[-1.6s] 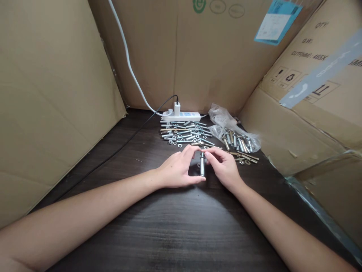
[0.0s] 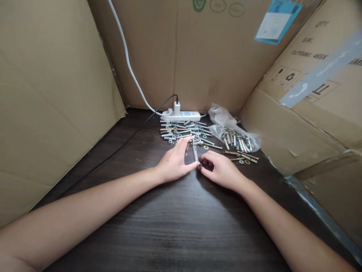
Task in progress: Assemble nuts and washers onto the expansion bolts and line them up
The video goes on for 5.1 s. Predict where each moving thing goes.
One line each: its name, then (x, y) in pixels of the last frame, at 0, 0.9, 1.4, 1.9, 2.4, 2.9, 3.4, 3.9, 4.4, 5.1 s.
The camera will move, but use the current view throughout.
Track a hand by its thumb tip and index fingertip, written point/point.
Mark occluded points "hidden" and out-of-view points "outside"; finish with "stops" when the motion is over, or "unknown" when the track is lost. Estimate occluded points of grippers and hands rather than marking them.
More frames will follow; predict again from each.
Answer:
silver expansion bolt: (195, 153) (203, 163) (203, 163) (200, 167) (199, 166) (199, 169) (200, 168) (201, 168) stops
small silver hex nut: (199, 165) (207, 150) (206, 151) (201, 155) (200, 156) (201, 156) (202, 157) (204, 158) hidden hidden
left hand: (197, 164)/(194, 138) (201, 176)/(208, 149) (202, 177)/(206, 150) (197, 178)/(205, 153) (195, 177)/(206, 152) (195, 178)/(205, 157) (195, 179)/(206, 156) (197, 180)/(207, 155) (198, 181)/(207, 157) (198, 181)/(208, 159)
right hand: (202, 167)/(200, 165) (210, 148)/(205, 150) (208, 150)/(202, 150) (203, 155)/(197, 153) (203, 155)/(196, 152) (201, 157)/(202, 158) (205, 156)/(200, 156) (207, 158)/(202, 158) (205, 160)/(204, 160) (206, 162)/(205, 159)

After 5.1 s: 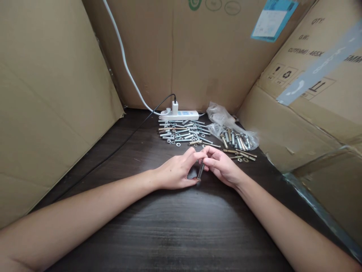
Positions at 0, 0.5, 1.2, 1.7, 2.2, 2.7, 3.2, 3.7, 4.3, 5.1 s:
left hand: (197, 180)/(206, 158) (198, 181)/(206, 155) (198, 181)/(207, 156) (199, 182)/(208, 154) stops

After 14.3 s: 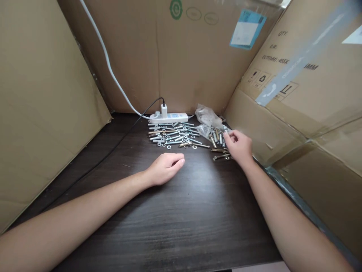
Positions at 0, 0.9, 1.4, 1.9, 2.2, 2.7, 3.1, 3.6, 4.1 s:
brass-colored expansion bolt: (186, 144) (186, 144) (186, 144) (186, 144) (192, 145) (193, 143) (196, 140) (195, 144) (192, 149)
left hand: (185, 160)/(174, 167) (184, 160)/(176, 167) (175, 152)/(181, 147) (185, 146)/(183, 145) (184, 147)/(182, 146) (186, 144)/(184, 143) (187, 144)/(186, 142) (191, 146)/(191, 145) (196, 152)/(193, 152)
right hand: (223, 135)/(225, 142) (231, 136)/(230, 139) (209, 148)/(207, 147) (207, 146)/(206, 147) (207, 146)/(205, 147) (208, 144)/(206, 144) (212, 141)/(209, 141) (205, 145)/(203, 146) (199, 153)/(195, 150)

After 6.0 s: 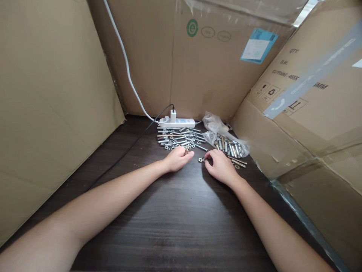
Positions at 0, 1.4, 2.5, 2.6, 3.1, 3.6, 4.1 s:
brass-colored expansion bolt: (187, 150) (188, 151) (195, 163) (195, 163) (193, 156) (184, 145) (186, 147)
left hand: (194, 153)/(183, 161) (195, 153)/(184, 161) (201, 166)/(186, 171) (200, 165)/(186, 171) (199, 160)/(185, 167) (192, 145)/(183, 157) (194, 148)/(186, 159)
right hand: (207, 161)/(206, 160) (207, 164)/(209, 164) (204, 162)/(201, 162) (204, 162)/(199, 161) (204, 164)/(196, 156) (198, 158)/(196, 154) (193, 158)/(192, 155)

